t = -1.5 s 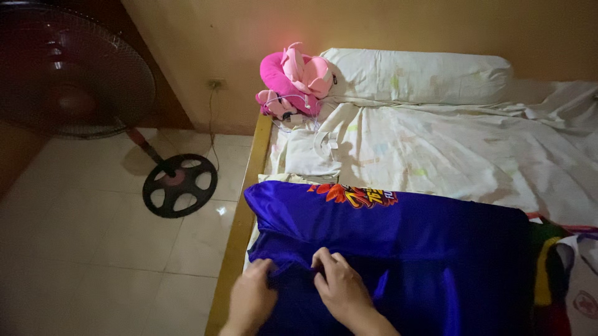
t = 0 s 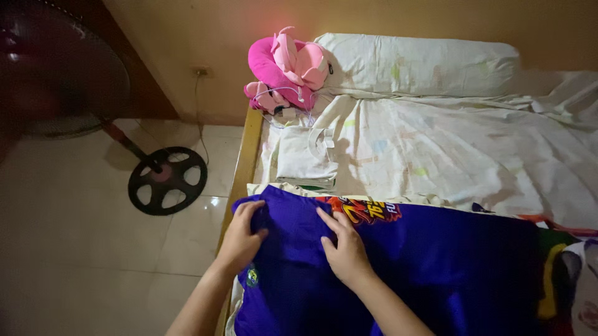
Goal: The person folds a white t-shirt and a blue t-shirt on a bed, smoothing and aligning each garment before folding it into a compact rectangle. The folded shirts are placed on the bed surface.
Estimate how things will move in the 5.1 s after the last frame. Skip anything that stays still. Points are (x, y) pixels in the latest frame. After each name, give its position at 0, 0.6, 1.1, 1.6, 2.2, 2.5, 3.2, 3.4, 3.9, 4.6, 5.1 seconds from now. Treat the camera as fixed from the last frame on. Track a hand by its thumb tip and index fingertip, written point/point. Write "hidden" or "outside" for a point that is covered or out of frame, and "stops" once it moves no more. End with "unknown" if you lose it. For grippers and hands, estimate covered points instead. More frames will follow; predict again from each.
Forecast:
blue printed t-shirt: (388, 266) (383, 267) (379, 264) (371, 262) (371, 262) (371, 262) (369, 260) (368, 256) (375, 256) (377, 255) (367, 255)
left hand: (265, 231)/(263, 203) (293, 240)/(287, 206) (309, 277)/(307, 234) (313, 327)/(319, 286) outside/(358, 324) outside/(350, 322) outside/(294, 335) outside/(280, 334) (251, 282)/(260, 269) (279, 195)/(284, 189) (261, 221)/(236, 207)
right hand: (322, 238)/(320, 207) (314, 258)/(308, 220) (346, 287)/(339, 243) (426, 325)/(426, 287) outside/(432, 323) outside/(441, 320) outside outside/(493, 330) (540, 318)/(528, 310) (534, 267)/(526, 263) (505, 265)/(509, 251)

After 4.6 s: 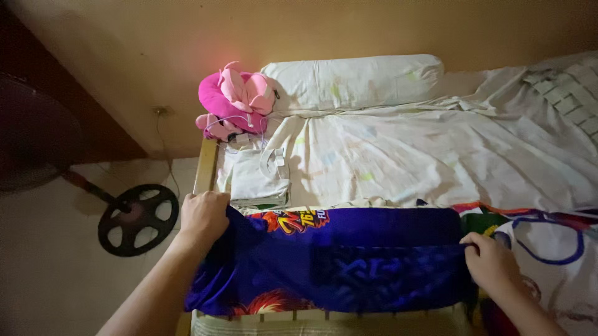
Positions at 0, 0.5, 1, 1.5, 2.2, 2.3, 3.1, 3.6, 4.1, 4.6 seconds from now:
left hand: (220, 213)/(225, 207) (209, 241)/(184, 232) (200, 265)/(186, 272) (191, 302)/(188, 311) (153, 292)/(157, 291) (156, 300)/(158, 297) (198, 244)/(191, 237) (198, 217)/(194, 212) (216, 216)/(207, 230) (187, 230)/(187, 242)
right hand: (469, 248)/(464, 245) (452, 251)/(454, 237) (463, 256)/(467, 249) (495, 265)/(515, 277) (518, 270)/(521, 270) (521, 264)/(529, 262) (255, 244)/(251, 222) (248, 219)/(253, 210) (253, 206)/(260, 204) (254, 230)/(246, 222)

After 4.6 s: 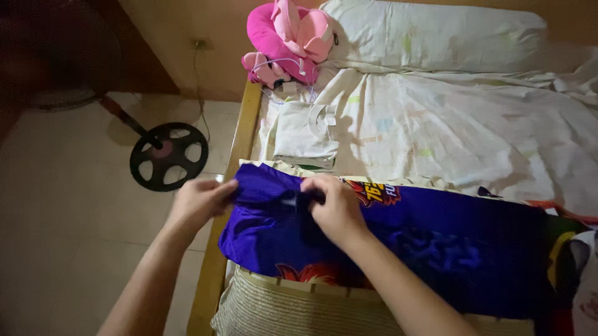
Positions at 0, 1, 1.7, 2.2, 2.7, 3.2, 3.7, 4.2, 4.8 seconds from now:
blue printed t-shirt: (381, 238) (380, 240) (379, 241) (379, 238) (379, 239) (390, 239) (399, 240) (399, 240) (381, 235)
left hand: (235, 184)/(231, 196) (253, 189)/(256, 174) (251, 195)/(251, 190) (238, 197)/(235, 194) (244, 179)/(235, 173) (311, 209)/(292, 177) (424, 277)/(422, 229) (433, 239)/(440, 223) (507, 273)/(515, 236)
right hand: (313, 199)/(306, 189) (317, 213)/(313, 200) (313, 205)/(320, 188) (313, 206)/(325, 197) (321, 203)/(328, 186) (362, 229)/(376, 193) (455, 247)/(485, 219) (515, 256)/(517, 246) (517, 250)/(506, 257)

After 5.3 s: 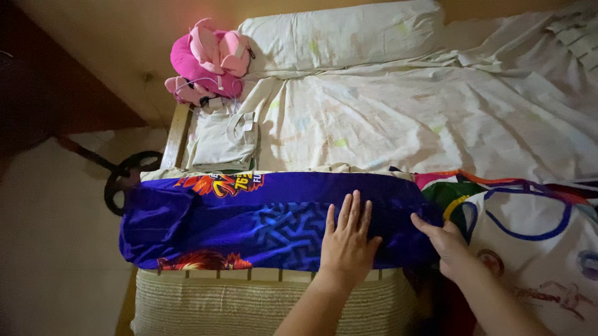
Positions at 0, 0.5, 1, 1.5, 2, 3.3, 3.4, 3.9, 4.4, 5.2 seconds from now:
blue printed t-shirt: (278, 222) (289, 225) (246, 226) (211, 224) (191, 217) (179, 221) (183, 221) (195, 221) (214, 218) (208, 221)
left hand: (380, 240)/(367, 202) (417, 233)/(392, 196) (347, 173)/(383, 190) (197, 180)/(198, 205) (121, 201)/(142, 205) (211, 234)/(208, 199) (213, 238)/(209, 202) (196, 219)/(184, 190) (165, 189)/(146, 177) (141, 194)/(140, 197)
right hand: (414, 217)/(417, 219) (451, 201)/(448, 195) (362, 186)/(361, 178) (206, 225)/(217, 191) (105, 241)/(120, 211) (281, 206)/(302, 211) (282, 209)/(302, 209) (285, 210)/(297, 210) (284, 209)/(306, 202) (276, 200)/(281, 224)

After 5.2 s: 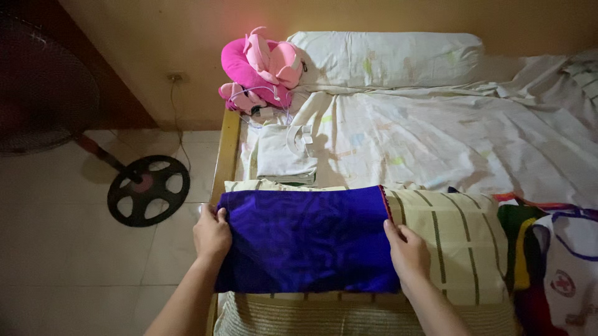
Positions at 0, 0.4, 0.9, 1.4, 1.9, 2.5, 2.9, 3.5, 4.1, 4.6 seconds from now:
blue printed t-shirt: (306, 241) (306, 242) (315, 241) (382, 246) (397, 248) (363, 250) (357, 249) (346, 247) stops
left hand: (222, 208)/(217, 211) (280, 218)/(259, 196) (360, 243)/(322, 219) (434, 249)/(390, 222) (445, 249)/(401, 223) (362, 211)/(380, 224) (328, 216)/(343, 244) (316, 220)/(318, 204) (325, 238)/(346, 201) (360, 243)/(341, 209)
right hand: (387, 222)/(388, 247) (379, 224)/(382, 234) (389, 223)/(387, 225) (467, 226)/(461, 222) (484, 231)/(481, 232) (388, 238)/(389, 221) (328, 257)/(332, 225) (369, 247)/(393, 213) (365, 248)/(357, 208) (359, 241)/(395, 217)

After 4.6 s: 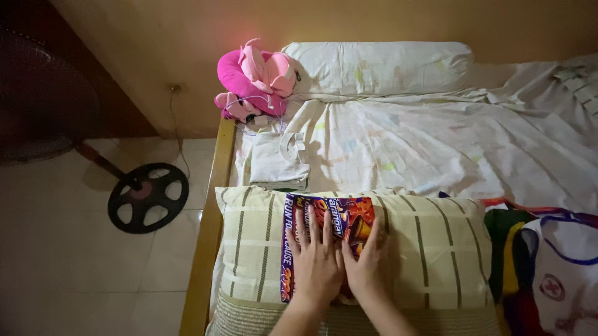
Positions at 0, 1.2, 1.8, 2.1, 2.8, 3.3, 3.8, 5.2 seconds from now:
blue printed t-shirt: (327, 247) (264, 278) (265, 328) outside outside outside (60, 249) (199, 153)
left hand: (340, 241)/(323, 209) (214, 289)/(254, 275) outside/(222, 293) outside/(220, 298) (85, 309)/(119, 282) outside/(4, 290) outside/(10, 208) (185, 111)/(208, 105)
right hand: (343, 241)/(378, 218) outside/(211, 297) (265, 318)/(289, 260) (255, 328)/(259, 276) (148, 302)/(175, 255) (109, 317)/(90, 318) (103, 229)/(118, 225) (228, 169)/(249, 159)

